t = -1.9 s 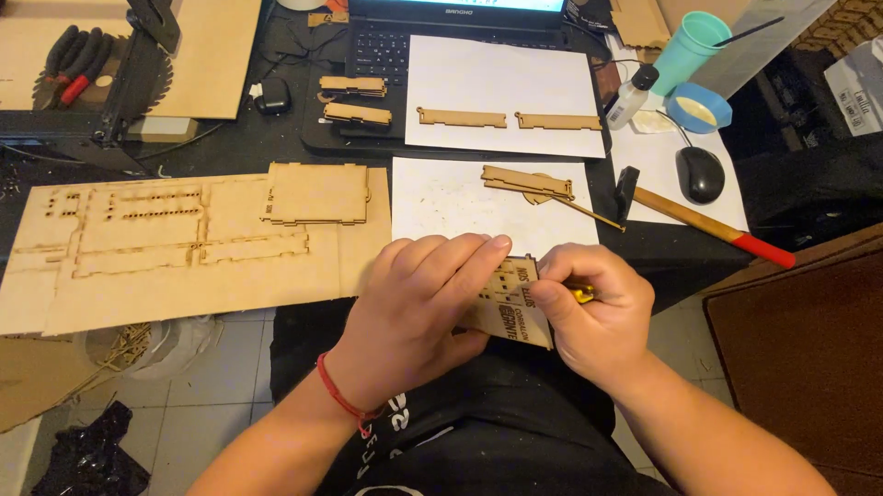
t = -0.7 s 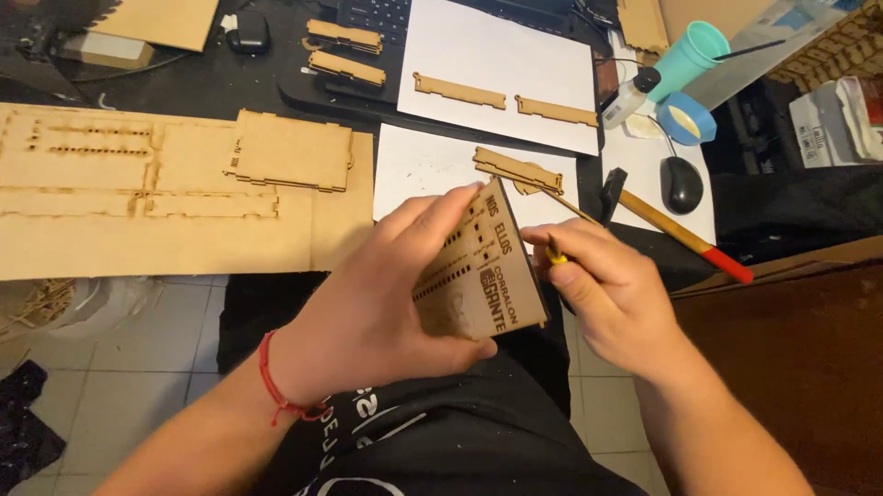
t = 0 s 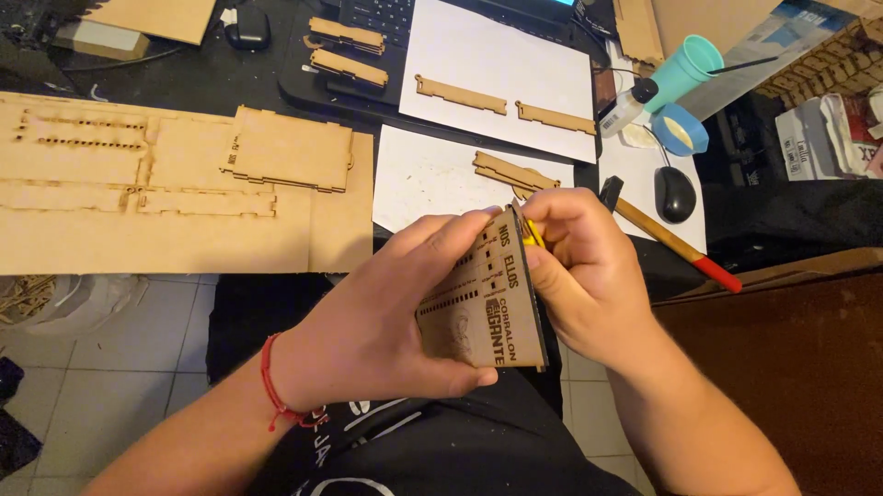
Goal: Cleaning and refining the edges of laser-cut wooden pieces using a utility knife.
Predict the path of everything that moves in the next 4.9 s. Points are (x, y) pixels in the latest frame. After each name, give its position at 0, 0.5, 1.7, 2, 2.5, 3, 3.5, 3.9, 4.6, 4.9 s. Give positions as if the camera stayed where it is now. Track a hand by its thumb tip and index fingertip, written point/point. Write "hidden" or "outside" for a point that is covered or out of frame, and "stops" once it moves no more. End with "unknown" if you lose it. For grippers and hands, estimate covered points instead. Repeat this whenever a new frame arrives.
engraved wooden scoreboard panel: (480, 296) (481, 290) (489, 269) (489, 278) (486, 293) (489, 293) (488, 298) (496, 305) (497, 275) (496, 286)
yellow utility knife: (533, 236) (532, 262) (647, 238) (615, 232) (536, 247) (543, 245) (565, 252) (563, 269) (598, 336) (575, 332)
left hand: (490, 383)/(490, 213) (484, 372)/(492, 205) (430, 310)/(494, 204) (456, 328)/(498, 204) (490, 381)/(501, 212) (493, 386)/(505, 211) (493, 391)/(511, 217) (498, 393)/(517, 217) (508, 367)/(505, 195) (504, 370)/(508, 204)
right hand: (526, 254)/(522, 222) (524, 275)/(522, 248) (595, 231)/(618, 213) (578, 242)/(591, 217) (519, 260)/(524, 224) (525, 258)/(527, 226) (532, 264)/(537, 229) (537, 277)/(539, 249) (559, 357)/(585, 328) (553, 355)/(556, 324)

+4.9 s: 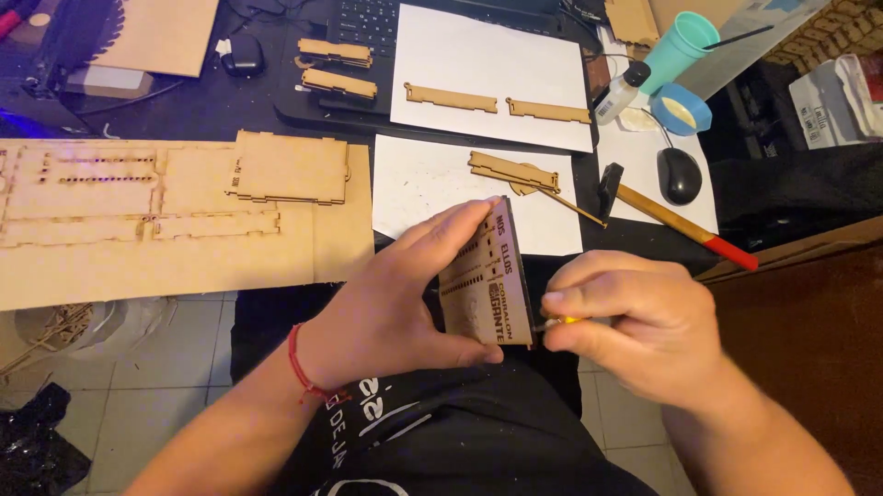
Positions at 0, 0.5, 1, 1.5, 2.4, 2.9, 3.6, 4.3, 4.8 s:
engraved wooden scoreboard panel: (487, 281) (486, 295) (492, 304) (492, 307) (487, 287) (492, 292) (473, 283) (490, 291) (535, 317)
yellow utility knife: (568, 321) (566, 259) (542, 236) (535, 247) (572, 310) (564, 280) (564, 294) (564, 306) (634, 322)
left hand: (501, 363)/(494, 200) (487, 364)/(496, 214) (503, 394)/(499, 216) (502, 390)/(495, 214) (492, 347)/(490, 207) (465, 330)/(494, 243) (451, 323)/(464, 232) (485, 297)/(464, 246) (514, 322)/(490, 247)
right hand: (548, 345)/(549, 314) (532, 283)/(538, 259) (522, 249)/(538, 231) (512, 255)/(527, 241) (544, 338)/(537, 255) (524, 252)/(505, 225) outside/(482, 488) (522, 276)/(564, 306) (575, 300)/(564, 301)

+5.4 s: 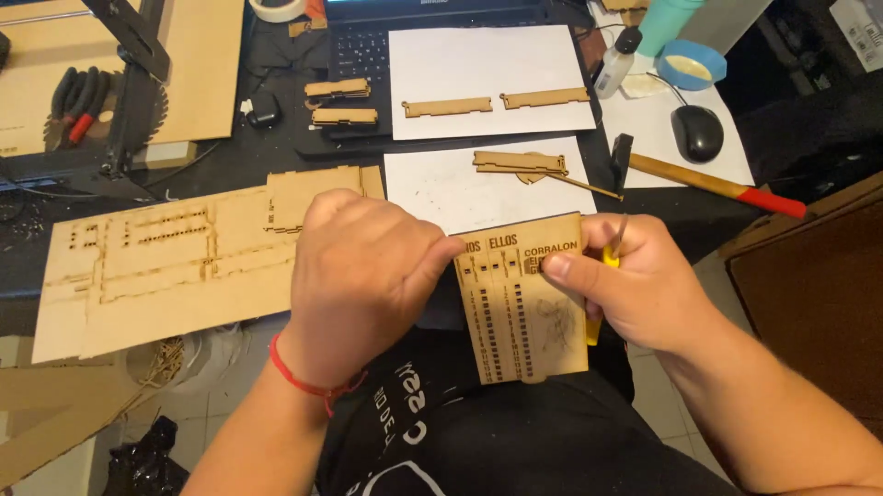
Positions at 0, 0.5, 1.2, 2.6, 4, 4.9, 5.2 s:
engraved wooden scoreboard panel: (524, 299) (526, 296) (507, 327) (486, 319) (151, 142) (227, 118) (252, 106)
yellow utility knife: (606, 273) (605, 275) (575, 301) (550, 309) (593, 318) (584, 308) (580, 304)
left hand: (458, 238)/(423, 263) (425, 230)/(442, 242) (443, 314)/(451, 316) (465, 336)/(466, 331) (109, 162)/(121, 180) (215, 141)/(205, 146) (236, 124)/(223, 137)
right hand: (547, 260)/(581, 286) (552, 259)/(571, 280) (529, 305)/(538, 323) (503, 312)/(505, 308) (570, 318)/(566, 315) (566, 310)/(562, 309) (562, 307)/(559, 308)

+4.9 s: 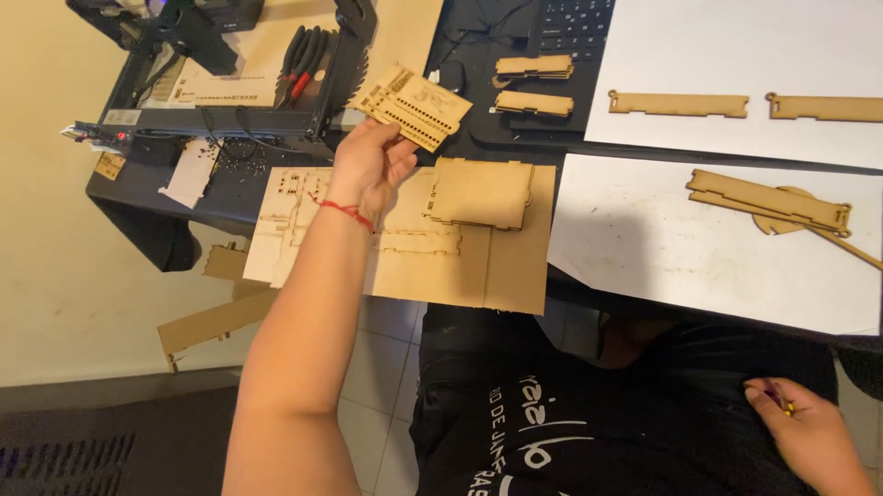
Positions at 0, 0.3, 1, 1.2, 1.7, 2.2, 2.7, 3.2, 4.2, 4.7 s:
engraved wooden scoreboard panel: (411, 106) (436, 95) (536, 66) (539, 66) (545, 91) stops
yellow utility knife: (784, 404) (780, 399) (782, 399) (783, 398) (785, 403) (779, 399) (794, 433) (805, 399) (733, 411) (731, 427)
plain tabbed wooden panel: (481, 193) (481, 193) (481, 193) (481, 193) (481, 193) (481, 193) (488, 217) (671, 272) (662, 238) (651, 251)
left hand: (396, 124)/(387, 128) (419, 108)/(404, 120) (499, 62)/(515, 55) (503, 60)/(514, 52) (488, 76)/(490, 66) (456, 241)/(465, 156) (472, 265)/(474, 168) (627, 328)/(599, 239) (627, 321)/(620, 332) (637, 344)/(633, 340)
right hand: (752, 394)/(746, 389) (749, 391)/(741, 388) (750, 389)/(741, 388) (751, 388)/(742, 387) (752, 389)/(745, 387) (748, 388)/(742, 387) (742, 386)/(727, 378) (741, 344)/(780, 380) (712, 327)/(698, 351) (717, 336)/(684, 352)

